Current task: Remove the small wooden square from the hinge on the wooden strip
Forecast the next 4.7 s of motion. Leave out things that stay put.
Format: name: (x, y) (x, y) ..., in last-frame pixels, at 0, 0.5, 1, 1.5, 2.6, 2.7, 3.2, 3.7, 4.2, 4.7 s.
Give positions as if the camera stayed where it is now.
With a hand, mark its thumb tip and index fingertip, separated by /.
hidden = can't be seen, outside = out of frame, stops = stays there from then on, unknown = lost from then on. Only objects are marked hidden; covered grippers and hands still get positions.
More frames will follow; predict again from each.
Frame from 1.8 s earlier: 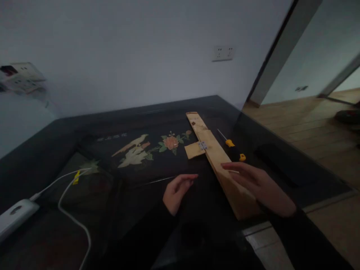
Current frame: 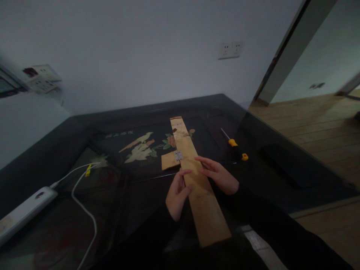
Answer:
long wooden strip: (193, 169) (189, 174) (188, 173) (184, 169) stops
small wooden square: (169, 160) (165, 166) (167, 166) (166, 165) (166, 167) (166, 167) (164, 164) stops
small metal hinge: (179, 156) (175, 161) stops
left hand: (194, 187)/(191, 172) (190, 198)/(187, 183) (164, 161)/(163, 154) (170, 169)/(168, 156) (162, 165)/(158, 161) (162, 164)/(158, 161) (161, 157)/(159, 155) (166, 161)/(163, 163) stops
right hand: (198, 170)/(194, 158) (195, 179)/(190, 169) (192, 165)/(187, 158) (172, 165)/(174, 155) stops

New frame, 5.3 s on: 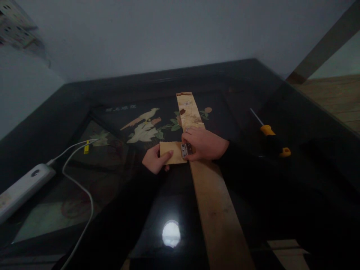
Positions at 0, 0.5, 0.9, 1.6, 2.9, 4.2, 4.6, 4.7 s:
small wooden square: (172, 152) (172, 153) (171, 153) (172, 153) (167, 151) (118, 152) stops
left hand: (176, 151)/(172, 149) (175, 152)/(171, 150) (176, 152)/(172, 149) (175, 151)/(172, 149) (170, 149)/(166, 145) (115, 154)/(105, 153) (125, 157)/(121, 147) (129, 161)/(128, 148)

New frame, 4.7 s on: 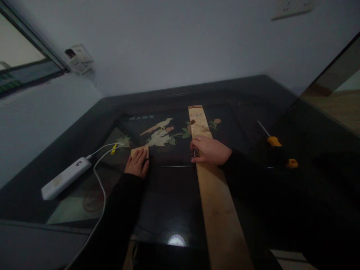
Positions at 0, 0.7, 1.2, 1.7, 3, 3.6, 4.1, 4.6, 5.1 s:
small wooden square: (140, 152) (136, 166) stops
left hand: (147, 160)/(146, 150) (146, 179)/(142, 165) (191, 150)/(189, 154) (197, 153)/(191, 160) (197, 152)/(195, 158) stops

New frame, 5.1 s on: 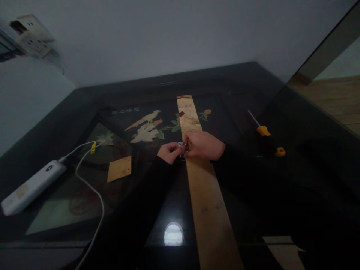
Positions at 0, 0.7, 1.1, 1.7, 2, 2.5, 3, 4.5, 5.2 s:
small metal hinge: (183, 148) (183, 148) (183, 148) (184, 147) (183, 147) (196, 161) (199, 168) stops
left hand: (187, 147)/(185, 151) (187, 146)/(184, 151) (188, 147)/(184, 153) (187, 147)/(184, 151) (185, 145)/(181, 152) (201, 161)/(195, 169) (208, 171)/(198, 173) (205, 169)/(198, 171) (203, 170)/(196, 172)
right hand: (185, 154)/(186, 144) (185, 153)/(186, 144) (185, 153)/(186, 144) (185, 153)/(186, 143) (184, 154)/(185, 143) (198, 171)/(197, 156) (201, 176)/(197, 160) (204, 173)/(201, 172) (201, 175)/(203, 172)

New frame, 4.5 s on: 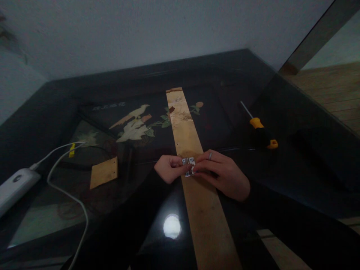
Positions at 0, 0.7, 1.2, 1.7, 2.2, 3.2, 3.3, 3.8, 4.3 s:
left hand: (197, 169)/(190, 170) (195, 170)/(188, 172) (194, 169)/(188, 172) (192, 167)/(184, 173) (191, 166)/(183, 172) (201, 171)/(189, 176) stops
right hand: (195, 173)/(193, 172) (193, 175)/(195, 171) (195, 173)/(194, 169) (203, 155)/(195, 154) (194, 167)/(193, 165) (197, 165)/(194, 163) (196, 165)/(194, 162) (199, 162)/(198, 160) (206, 148)/(200, 150)

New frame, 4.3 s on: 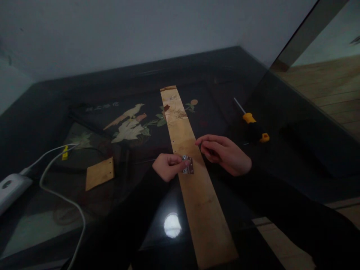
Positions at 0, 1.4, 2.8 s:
right hand: (201, 144)/(195, 146) (196, 141)/(194, 147) (188, 175)/(187, 172)

